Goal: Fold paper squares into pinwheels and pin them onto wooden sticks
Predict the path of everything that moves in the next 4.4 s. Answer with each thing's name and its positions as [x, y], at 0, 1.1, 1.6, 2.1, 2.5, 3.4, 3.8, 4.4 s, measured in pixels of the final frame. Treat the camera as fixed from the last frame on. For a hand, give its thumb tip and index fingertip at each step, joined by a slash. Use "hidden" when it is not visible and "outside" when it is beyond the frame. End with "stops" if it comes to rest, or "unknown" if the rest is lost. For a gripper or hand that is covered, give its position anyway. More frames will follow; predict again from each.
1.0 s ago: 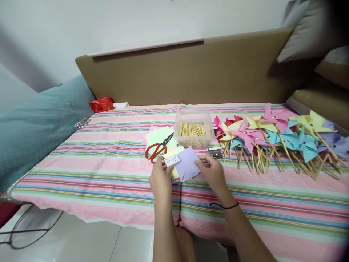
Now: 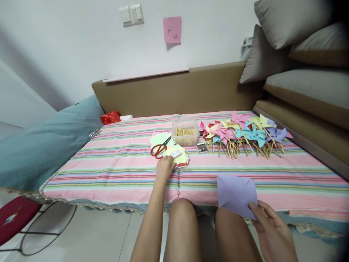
purple paper square: [237, 195] [205, 172] [205, 172] [204, 172] [203, 172] [203, 172] [216, 177] outside
left hand: [174, 163]/[173, 161] [171, 163]/[172, 163] [172, 162]/[172, 162] [171, 160]/[172, 161] [178, 163]/[180, 164] [180, 170]/[181, 163] [200, 182]/[199, 190] [232, 255]/[233, 240]
right hand: [249, 202]/[250, 199] [212, 172]/[216, 167] [212, 172]/[216, 166] [211, 172]/[216, 166] [210, 172]/[214, 166] [209, 173]/[212, 166] [225, 184]/[228, 179] [268, 251]/outside

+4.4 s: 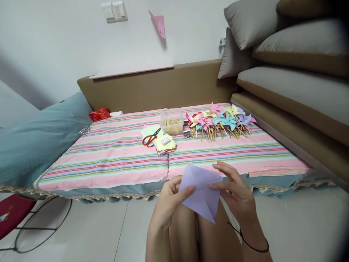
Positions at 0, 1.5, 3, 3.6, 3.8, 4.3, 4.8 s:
purple paper square: [201, 189] [195, 186] [195, 182] [197, 184] [197, 184] [196, 184] [196, 189]
left hand: [193, 184]/[197, 181] [193, 183]/[189, 178] [197, 182]/[189, 174] [198, 183]/[189, 176] [198, 183]/[189, 177] [195, 180]/[189, 177] [188, 183]/[193, 180]
right hand: [218, 183]/[210, 189] [208, 181]/[210, 187] [202, 181]/[209, 176] [201, 181]/[212, 176] stops

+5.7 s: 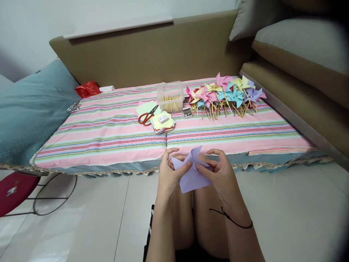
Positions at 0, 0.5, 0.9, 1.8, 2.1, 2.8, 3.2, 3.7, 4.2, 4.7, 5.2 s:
purple paper square: [193, 169] [193, 168] [193, 167] [193, 166] [194, 167] [195, 167] [195, 168] [195, 167] [195, 168] [195, 166] [195, 159]
right hand: [195, 163]/[207, 155] [196, 163]/[207, 154] [196, 162]/[207, 153] [196, 163]/[208, 153] [196, 164]/[208, 153] [197, 162]/[209, 153] [197, 163]/[209, 153] [197, 163]/[209, 153] [197, 164]/[209, 153] [202, 161]/[211, 150] [195, 158]/[210, 146]

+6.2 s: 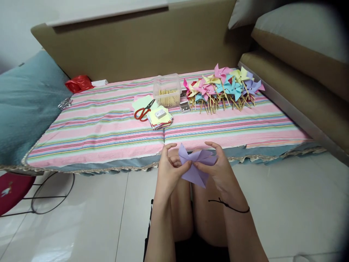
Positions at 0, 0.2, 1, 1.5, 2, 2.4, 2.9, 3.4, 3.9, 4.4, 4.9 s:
purple paper square: [194, 162] [194, 163] [186, 157] [188, 158] [190, 159] [191, 159] [192, 159] [192, 159] [192, 159] [192, 162] [192, 162]
left hand: [194, 161]/[178, 146] [193, 162]/[177, 147] [185, 154]/[166, 149] [189, 156]/[168, 149] [189, 158]/[169, 148] [190, 157]/[170, 147] [190, 157]/[170, 148] [190, 158]/[170, 148] [191, 158]/[172, 148] [193, 161]/[174, 149] [191, 162]/[172, 151]
right hand: [194, 163]/[206, 144] [193, 163]/[205, 143] [196, 157]/[194, 155] [192, 158]/[198, 158] [193, 158]/[205, 149] [194, 156]/[205, 146] [194, 156]/[206, 146] [194, 157]/[207, 146] [193, 158]/[209, 147] stops

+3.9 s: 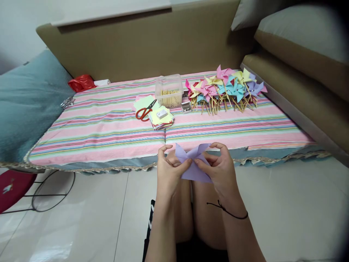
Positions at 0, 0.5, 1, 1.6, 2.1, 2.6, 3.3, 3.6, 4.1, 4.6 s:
purple paper square: [193, 160] [194, 162] [193, 163] [184, 155] [186, 152] [188, 150] [189, 150] [190, 150] [191, 151] [195, 154]
left hand: [193, 159]/[173, 148] [195, 161]/[175, 149] [193, 163]/[174, 151] [181, 153]/[162, 152] [185, 153]/[164, 153] [188, 153]/[168, 153] [188, 153]/[168, 152] [189, 154]/[169, 153] [191, 154]/[171, 153] [190, 154]/[173, 146]
right hand: [195, 159]/[210, 148] [195, 161]/[210, 149] [195, 161]/[209, 149] [204, 156]/[199, 152] [190, 161]/[188, 156] unknown

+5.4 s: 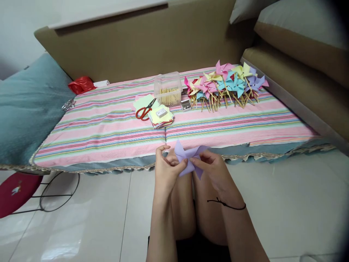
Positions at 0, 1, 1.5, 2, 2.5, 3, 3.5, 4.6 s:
purple paper square: [189, 158] [186, 157] [176, 144] [182, 142] [182, 143] [175, 141] [174, 143] [178, 144]
small metal pin: hidden hidden hidden hidden hidden [186, 108] [193, 118] [182, 146]
left hand: [189, 159]/[170, 149] [187, 155]/[171, 145] [174, 141]/[161, 142] [179, 139]/[168, 141] [179, 141]/[168, 142] [172, 138]/[161, 140] [171, 140]/[158, 142] [178, 144]/[158, 141]

